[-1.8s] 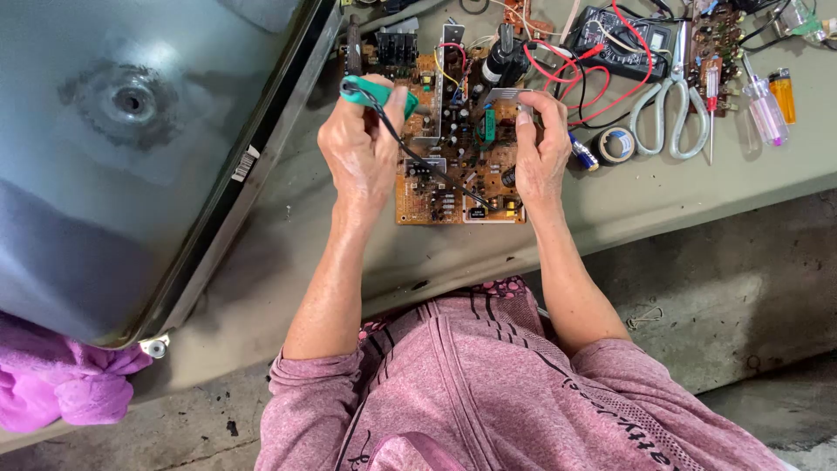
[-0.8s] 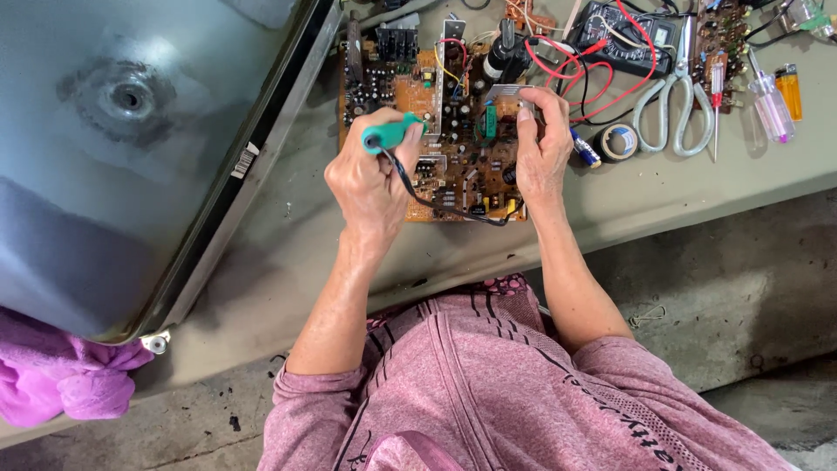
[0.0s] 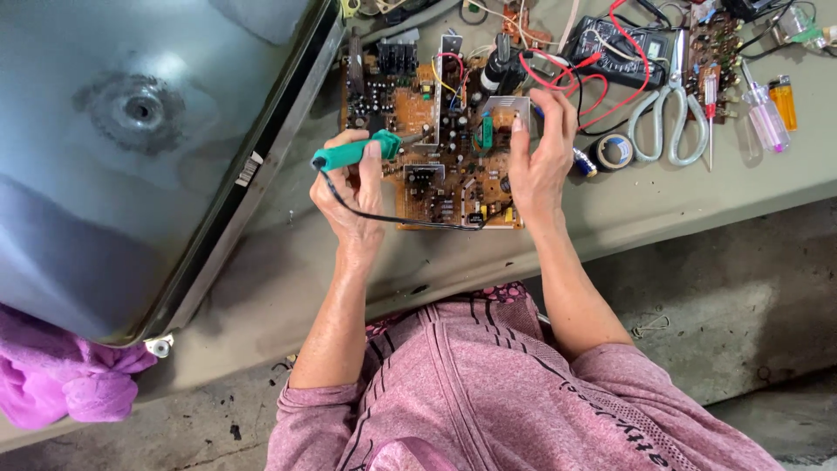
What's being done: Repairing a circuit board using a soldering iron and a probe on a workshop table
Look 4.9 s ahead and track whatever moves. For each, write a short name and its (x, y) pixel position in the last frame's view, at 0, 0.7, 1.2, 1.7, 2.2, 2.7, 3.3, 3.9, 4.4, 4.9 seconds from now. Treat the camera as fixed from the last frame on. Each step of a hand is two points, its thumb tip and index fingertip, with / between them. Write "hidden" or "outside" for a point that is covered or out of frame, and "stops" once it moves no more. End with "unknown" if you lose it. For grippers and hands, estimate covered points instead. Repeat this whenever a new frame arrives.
green-handled soldering iron: (377, 148) (356, 234) (348, 273) (360, 289) (404, 267) (403, 251) (403, 224) (414, 192) (426, 184) (422, 181)
large brown circuit board: (439, 135) (432, 139) (431, 144) (440, 166) (459, 170) (468, 170) (461, 157) stops
left hand: (371, 143)/(367, 140) (372, 265)/(354, 242) (362, 304)/(346, 282) (376, 324)/(359, 297) (413, 303)/(406, 278) (413, 288)/(401, 262) (406, 260)/(396, 236) (416, 218)/(407, 198) (435, 205)/(424, 189) (432, 191)/(424, 176)
right hand: (530, 118)/(531, 93) (422, 119)/(445, 131) (437, 101)/(447, 107) (441, 129)/(455, 133) (453, 150)/(462, 147) (452, 147)/(458, 153) (482, 117)/(486, 133) (502, 116)/(498, 121) (497, 118)/(494, 122) (495, 127)/(488, 131)

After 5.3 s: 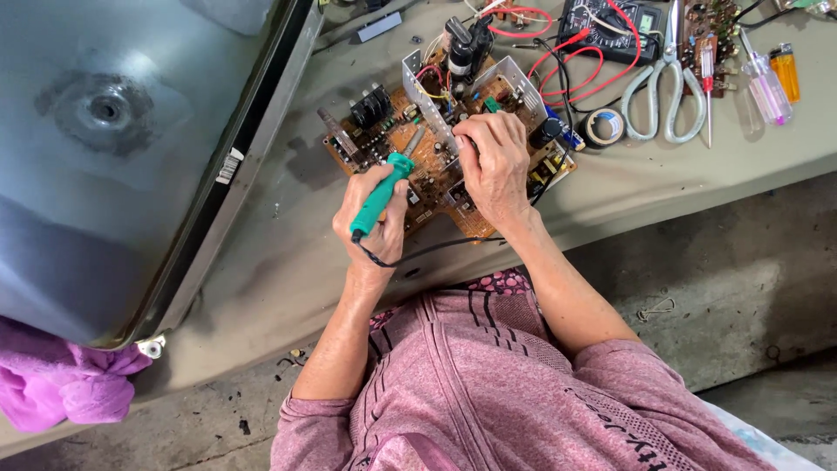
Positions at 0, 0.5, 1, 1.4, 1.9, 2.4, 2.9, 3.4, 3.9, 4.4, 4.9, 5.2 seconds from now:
green-handled soldering iron: (395, 171) (379, 167) (378, 168) (385, 177) (384, 174) (384, 171) (386, 174) (387, 172) (386, 172) (365, 167) (376, 140) (376, 141)
left hand: (401, 177)/(393, 164) (380, 170)/(375, 161) (380, 171)/(375, 162) (387, 179)/(380, 168) (386, 176)/(381, 167) (385, 174)/(379, 163) (387, 177)/(380, 166) (387, 172)/(383, 165) (385, 173)/(381, 164) (370, 176)/(359, 164) (375, 143)/(370, 133) (377, 144)/(370, 133)

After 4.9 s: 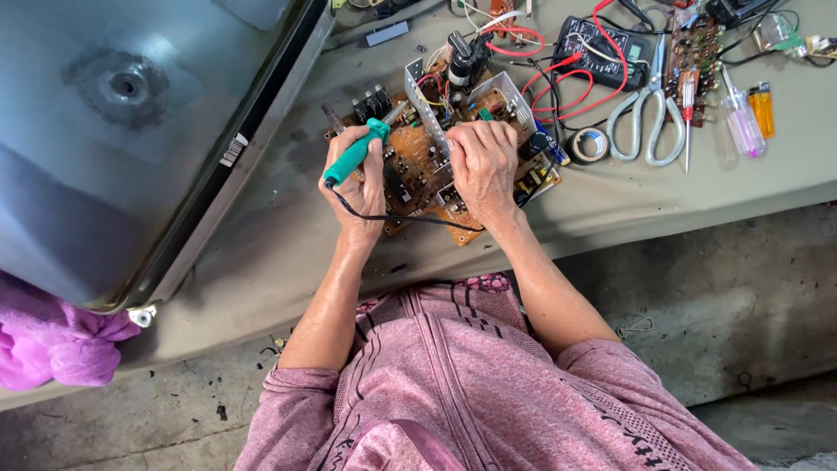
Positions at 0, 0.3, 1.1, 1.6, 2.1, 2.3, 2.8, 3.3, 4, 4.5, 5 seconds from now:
green-handled soldering iron: (371, 136) (371, 137) (369, 132) (373, 123) (370, 122) (368, 123) (363, 125) (367, 123) (382, 129) (438, 121) (446, 108)
left hand: (371, 138)/(366, 129) (373, 140)/(367, 129) (367, 140)/(359, 124) (374, 130)/(364, 114) (369, 129)/(361, 113) (373, 129)/(363, 115) (364, 129)/(357, 114) (367, 129)/(360, 115) (393, 135)/(378, 119) (388, 150)/(380, 124) (351, 155)/(330, 133)
right hand: (451, 136)/(448, 139) (451, 139)/(448, 142) (450, 136)/(447, 138) (451, 132)/(448, 134) (451, 128)/(449, 132) (449, 125)/(447, 130) (448, 124)/(445, 130) (448, 126)/(445, 130) (416, 162)/(428, 121) (443, 128)/(452, 108) (484, 95)/(474, 97)

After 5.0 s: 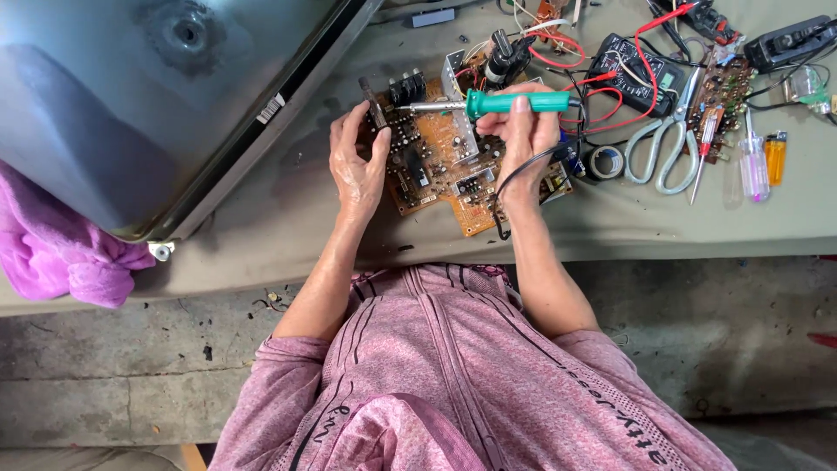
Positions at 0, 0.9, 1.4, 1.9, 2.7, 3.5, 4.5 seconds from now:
green-handled soldering iron: (484, 103) (465, 104) (468, 106) (458, 113) (445, 139) (452, 139) (469, 136)
right hand: (522, 99)/(512, 98) (495, 99)/(487, 93) (497, 100)/(489, 96) (479, 111)/(476, 105) (457, 142)/(453, 133) (469, 142)/(464, 131) (496, 133)/(491, 127)

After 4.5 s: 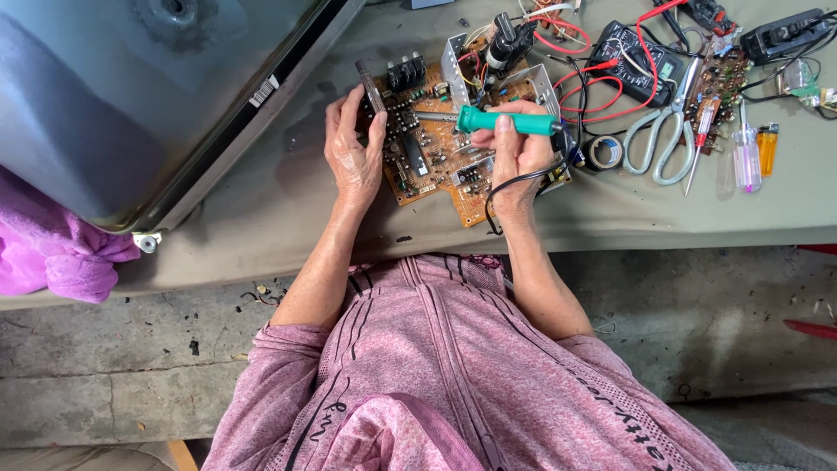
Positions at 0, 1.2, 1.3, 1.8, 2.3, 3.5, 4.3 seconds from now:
green-handled soldering iron: (477, 120) (471, 117) (472, 117) (500, 111) (520, 115) (613, 88) (575, 83)
large brown circuit board: (459, 131) (459, 131) (459, 131) (459, 131) (458, 130) (467, 126) (480, 139)
left hand: (379, 115)/(362, 90) (378, 115)/(362, 91) (378, 115)/(362, 90) (390, 101)/(356, 71) (384, 101)/(359, 66) (469, 42)/(453, 51) (474, 47)/(447, 45)
right hand: (505, 118)/(499, 112) (500, 112)/(491, 111) (498, 112)/(493, 109) (543, 106)/(531, 106) (567, 110)/(551, 114) (589, 102)/(587, 103) (596, 106)/(594, 109)

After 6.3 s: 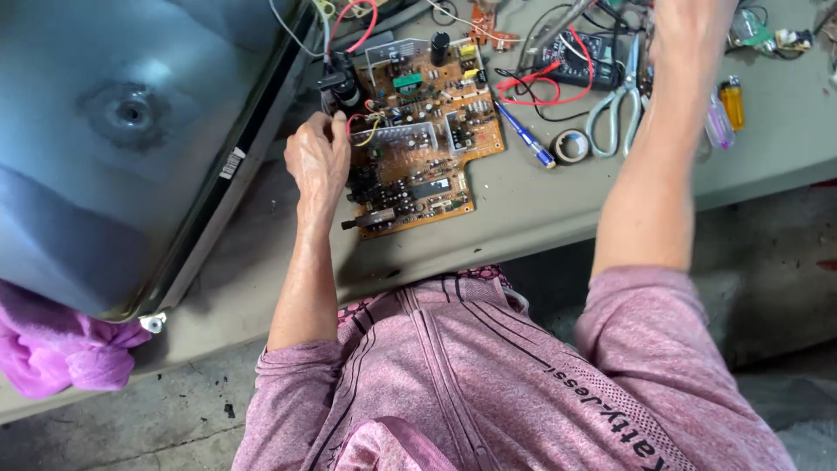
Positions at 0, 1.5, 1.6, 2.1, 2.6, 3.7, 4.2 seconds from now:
green-handled soldering iron: hidden (499, 93) (500, 93) (503, 89) (480, 84) stops
left hand: (337, 116)/(335, 138) (361, 141)/(342, 124) stops
right hand: outside (530, 81)/(510, 86) (528, 81)/(512, 85) (529, 84)/(517, 86) (502, 87)/(494, 81) stops

